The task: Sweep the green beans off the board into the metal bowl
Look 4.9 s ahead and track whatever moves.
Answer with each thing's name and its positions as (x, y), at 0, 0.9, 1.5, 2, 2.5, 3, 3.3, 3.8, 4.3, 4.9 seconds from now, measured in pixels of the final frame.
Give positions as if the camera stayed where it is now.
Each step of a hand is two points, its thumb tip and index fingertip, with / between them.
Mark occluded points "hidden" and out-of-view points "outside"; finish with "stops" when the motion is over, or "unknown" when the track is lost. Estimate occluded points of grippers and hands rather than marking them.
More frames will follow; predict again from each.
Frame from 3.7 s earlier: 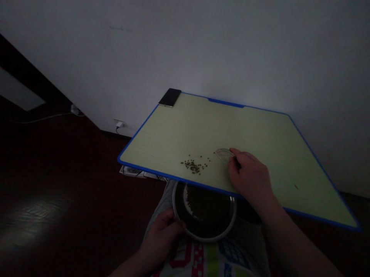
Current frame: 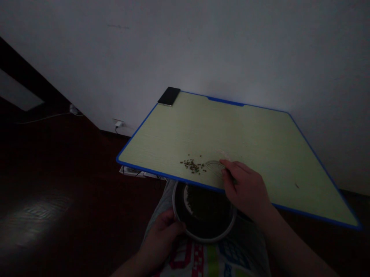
metal fork: (217, 162) (219, 151) (193, 152) (213, 158) (214, 166) (216, 160) (216, 162) (217, 159) (223, 153) (212, 165)
right hand: (224, 169)/(216, 162) (225, 157)/(217, 150) (202, 155)/(191, 151) (222, 162)/(212, 157) (225, 170)/(213, 167) (225, 165)/(215, 160) (225, 167)/(215, 162) (224, 165)/(215, 160) (228, 159)/(222, 152) (224, 168)/(213, 165)

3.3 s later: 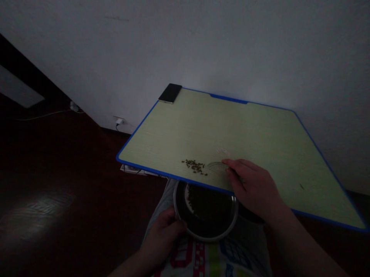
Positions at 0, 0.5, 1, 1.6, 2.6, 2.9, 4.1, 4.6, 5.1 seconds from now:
metal fork: (220, 163) (221, 160) (228, 153) (216, 166) (212, 170) (210, 170) (208, 178) (211, 177) (219, 168)
right hand: (229, 168)/(219, 163) (229, 167)/(219, 160) (233, 159)/(226, 152) (228, 169)/(217, 165) (226, 173)/(214, 170) (223, 173)/(210, 170) (223, 181)/(209, 178) (225, 181)/(211, 177) (229, 175)/(219, 168)

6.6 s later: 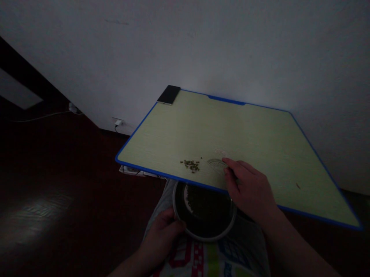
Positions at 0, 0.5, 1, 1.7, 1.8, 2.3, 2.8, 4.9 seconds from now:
metal fork: (220, 161) (218, 156) (213, 156) (214, 151) (215, 151) (237, 146) (214, 150) (212, 170)
right hand: (227, 169)/(218, 160) (224, 163)/(217, 155) (219, 164)/(212, 155) (220, 158)/(213, 150) (221, 158)/(214, 150) (241, 153)/(236, 145) (221, 157)/(213, 150) (226, 174)/(213, 170)

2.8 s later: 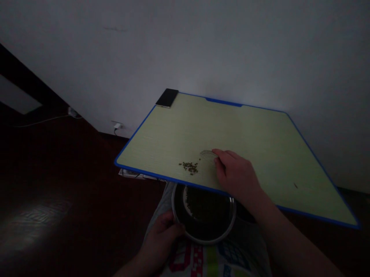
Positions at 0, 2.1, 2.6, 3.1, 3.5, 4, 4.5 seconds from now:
metal fork: (210, 152) (209, 172) (209, 168) (207, 170) (206, 164) (209, 172) (207, 171)
right hand: (217, 158)/(209, 152) (222, 175)/(209, 172) (220, 173)/(209, 169) (218, 174)/(208, 170) (218, 169)/(207, 164) (221, 174)/(210, 171) (219, 174)/(208, 171)

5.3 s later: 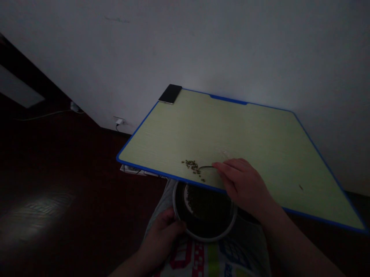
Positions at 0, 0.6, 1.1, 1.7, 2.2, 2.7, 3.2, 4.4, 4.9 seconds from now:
metal fork: (210, 166) (208, 164) (214, 173) (211, 172) (208, 173) (206, 176) (210, 176) (205, 176) (210, 178)
right hand: (223, 170)/(210, 167) (222, 168)/(209, 164) (229, 176)/(214, 173) (224, 175)/(211, 173) (222, 175)/(210, 172) (219, 178)/(206, 176) (224, 178)/(211, 175) (218, 177)/(205, 175) (225, 180)/(211, 178)

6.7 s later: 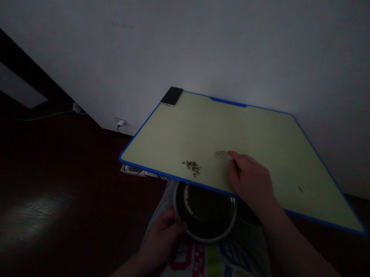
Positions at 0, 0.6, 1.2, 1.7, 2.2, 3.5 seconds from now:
metal fork: (226, 154) (211, 163) (215, 172) (215, 172) (213, 173) (212, 168)
right hand: (232, 160)/(226, 152) (222, 168)/(212, 163) (228, 175)/(216, 173) (227, 175)/(215, 172) (225, 176)/(212, 173) (223, 172)/(212, 168)

